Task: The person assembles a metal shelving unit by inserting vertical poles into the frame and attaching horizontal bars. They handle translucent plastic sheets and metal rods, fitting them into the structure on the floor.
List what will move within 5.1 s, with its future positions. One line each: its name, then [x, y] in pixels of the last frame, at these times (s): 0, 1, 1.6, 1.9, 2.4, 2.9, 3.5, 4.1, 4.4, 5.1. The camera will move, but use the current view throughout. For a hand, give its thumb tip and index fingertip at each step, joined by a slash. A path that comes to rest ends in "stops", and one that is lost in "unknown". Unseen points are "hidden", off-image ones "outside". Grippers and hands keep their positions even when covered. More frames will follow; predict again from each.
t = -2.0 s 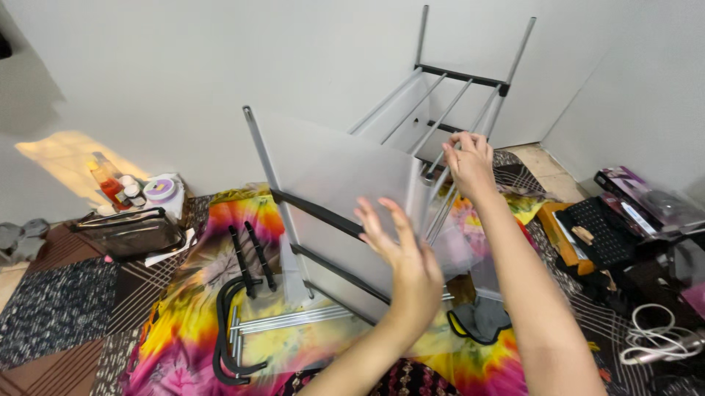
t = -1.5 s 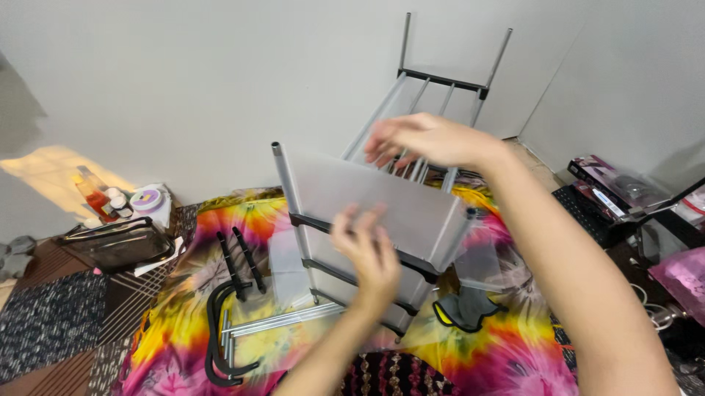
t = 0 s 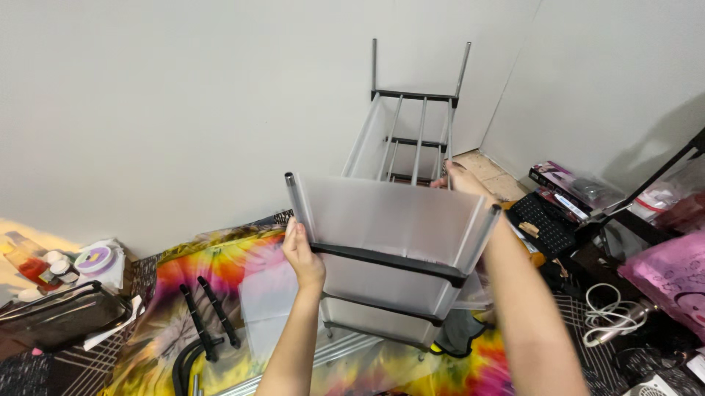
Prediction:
metal shelving rack: [394, 215] [388, 231] [383, 240] [385, 243] [428, 262] [405, 245] [399, 237] [396, 239] [403, 256] [368, 241]
translucent plastic side panel: [391, 220] [383, 223] [386, 217] [380, 221] [380, 221] [374, 211] [375, 212] [365, 201] [375, 200] [387, 188]
left hand: [299, 226]/[311, 227] [282, 239]/[305, 230] [283, 234]/[312, 232] [282, 233]/[309, 231] [431, 204]/[429, 163] [491, 193]/[453, 203] [530, 189]/[483, 198] [475, 167]/[449, 162] [289, 203]/[261, 188] [299, 230]/[301, 230]
right hand: [446, 160]/[443, 168] [311, 161]/[310, 164] [295, 170]/[299, 169] [329, 149]/[333, 138] [528, 180]/[517, 174] [429, 260]/[441, 243] [431, 265]/[430, 252] [428, 263]/[421, 255] [492, 247]/[534, 229] [288, 151]/[285, 153]

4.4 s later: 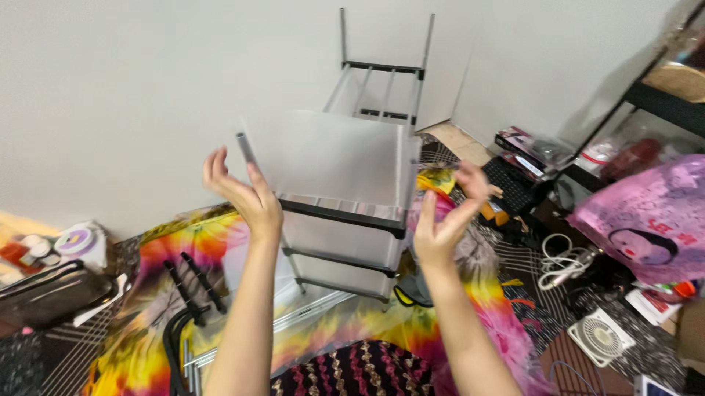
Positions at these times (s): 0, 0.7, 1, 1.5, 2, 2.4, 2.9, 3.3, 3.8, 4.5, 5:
metal shelving rack: [352, 204] [334, 203] [335, 204] [334, 204] [347, 203] [359, 201] [369, 200] [365, 198] [374, 192] [365, 199] [368, 197]
translucent plastic side panel: [331, 160] [346, 150] [346, 145] [340, 147] [346, 141] [357, 144] [363, 143] [363, 138] [375, 119] [379, 125] [371, 123]
left hand: [249, 164]/[222, 151] [268, 196]/[272, 198] [267, 192]/[269, 190] [245, 123]/[258, 116] [253, 120]/[259, 122] [255, 163]/[280, 185] [263, 168]/[288, 192] [400, 213]/[392, 189] [414, 217]/[400, 195] [288, 140]/[287, 132] [283, 134]/[294, 145]
right hand: [429, 190]/[462, 170] [244, 115]/[242, 117] [230, 109]/[249, 91] [436, 123]/[418, 122] [429, 130]/[419, 139] [441, 125]/[436, 133] [453, 111]/[448, 122] [447, 110]/[440, 120] [454, 76]/[447, 81] [387, 207]/[389, 200] [442, 120]/[452, 119]

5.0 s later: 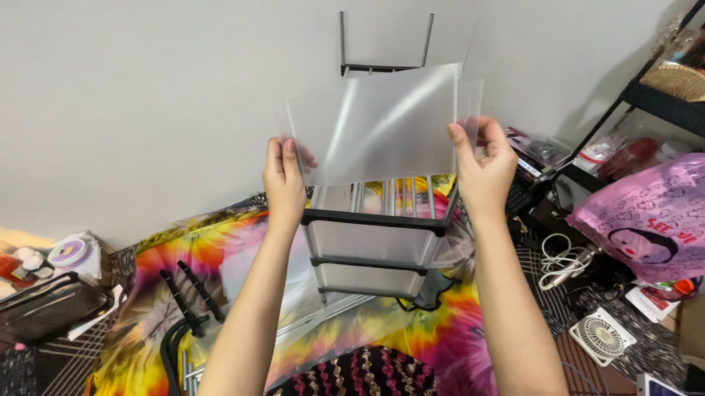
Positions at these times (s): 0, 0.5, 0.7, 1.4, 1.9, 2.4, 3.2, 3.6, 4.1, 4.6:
translucent plastic side panel: [377, 129] [381, 128] [379, 127] [381, 112] [394, 99] [385, 105] [372, 113] [371, 119] [373, 135] [369, 136]
left hand: [289, 140]/[300, 152] [292, 141]/[299, 156] [288, 139]/[298, 152] [264, 85]/[276, 91] [298, 93]/[306, 97] [287, 115]/[297, 124] [274, 131]/[284, 136] [272, 143]/[284, 144] [272, 155]/[286, 148] [268, 162]/[283, 165]
right hand: [451, 127]/[461, 126] [473, 125]/[466, 120] [469, 149]/[484, 143] [314, 224]/[309, 201] [316, 224]/[310, 199] [451, 201]/[471, 195] [473, 142]/[458, 148] [475, 144]/[462, 150] [489, 148]/[472, 141] [482, 142]/[469, 136]

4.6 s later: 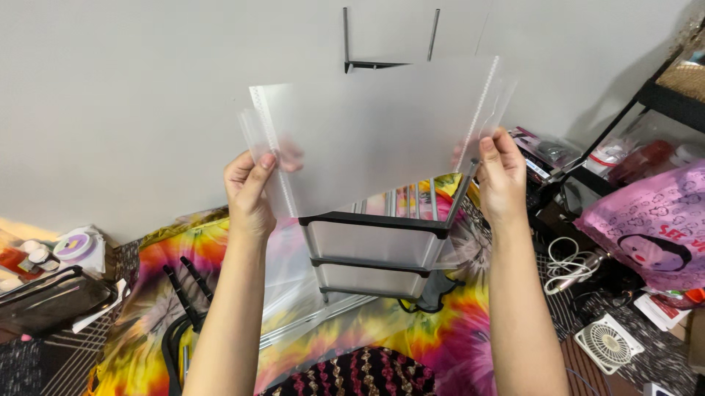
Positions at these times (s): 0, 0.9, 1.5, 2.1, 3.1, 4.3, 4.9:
metal shelving rack: [374, 211] [374, 211] [375, 207] [374, 204] [379, 222] [361, 207] [377, 196]
translucent plastic side panel: [372, 134] [371, 135] [365, 119] [362, 140] [350, 146] [432, 194] [279, 148]
left hand: [270, 159]/[285, 162] [263, 154]/[279, 158] [266, 128]/[254, 127] [440, 189]/[422, 178] [458, 180]/[452, 174] [397, 132]/[396, 135] [357, 171]/[359, 171]
right hand: [487, 141]/[474, 135] [497, 145]/[472, 141] [465, 177]/[451, 177] [465, 186]/[445, 184] [466, 188]/[451, 185] [458, 176]/[451, 166] [459, 166]/[446, 174]

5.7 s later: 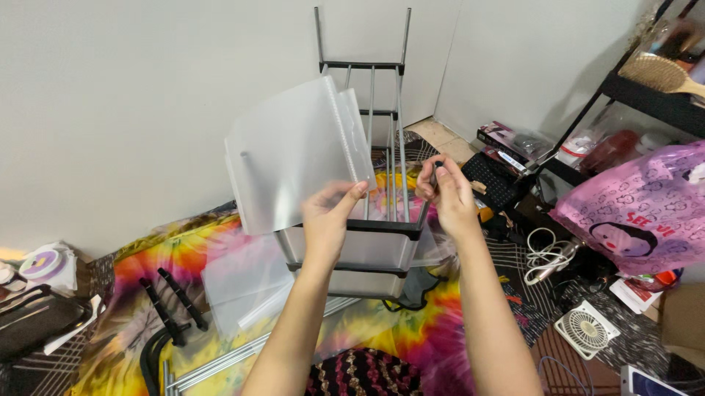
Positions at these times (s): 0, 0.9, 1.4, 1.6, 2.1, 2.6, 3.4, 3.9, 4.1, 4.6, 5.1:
metal shelving rack: [361, 204] [357, 209] [359, 208] [359, 208] [358, 199] [358, 199] [358, 199] [358, 199] [358, 199] [358, 199] [352, 185]
translucent plastic side panel: [297, 157] [308, 159] [300, 162] [301, 162] [282, 171] [186, 305] [230, 299] stops
short metal tube: hidden hidden hidden hidden outside [155, 382] [151, 371] [141, 370] [155, 328] [359, 194] [471, 135]
left hand: [363, 187]/[364, 191] [388, 186]/[387, 186] [378, 190]/[379, 190] [379, 190]/[378, 191] [323, 207]/[325, 208] [203, 332]/[207, 327] [157, 371]/[152, 373] [152, 365]/[144, 368] [173, 326]/[167, 323] [355, 240]/[343, 215] [442, 181]/[441, 164]
right hand: [438, 168]/[428, 173] [437, 168]/[427, 176] [439, 169]/[430, 178] [440, 166]/[431, 174] [401, 227]/[423, 210] [212, 299]/[211, 294] [239, 335]/[237, 346] [232, 333]/[231, 339] [222, 336]/[220, 333] [379, 223]/[379, 208] [466, 154]/[470, 141]

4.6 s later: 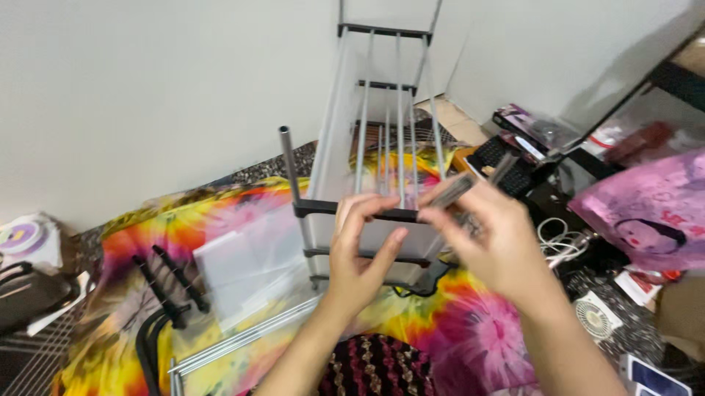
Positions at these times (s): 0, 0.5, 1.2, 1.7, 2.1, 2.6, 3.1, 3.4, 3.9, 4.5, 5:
short metal tube: [452, 192] [611, 131] [579, 153] [548, 142] [548, 121] [588, 137] [560, 154] [536, 147] [514, 105] [584, 84] [566, 130]
left hand: [403, 235]/[391, 207] [492, 173]/[490, 154] [499, 165]/[505, 142] [499, 168]/[501, 158] [505, 166]/[503, 154] [507, 170]/[502, 162] [509, 165]/[509, 158] [503, 167]/[505, 157] [496, 161]/[491, 139] [485, 167]/[497, 152] [497, 167]/[501, 148]
right hand: [433, 218]/[435, 202] [535, 146]/[541, 132] [519, 154]/[531, 144] [512, 151]/[520, 147] [508, 146]/[523, 125] [526, 148]/[535, 143] [515, 158]/[519, 152] [507, 158]/[513, 156] [484, 138]/[496, 124] [521, 111]/[526, 100] [516, 145]/[521, 139]

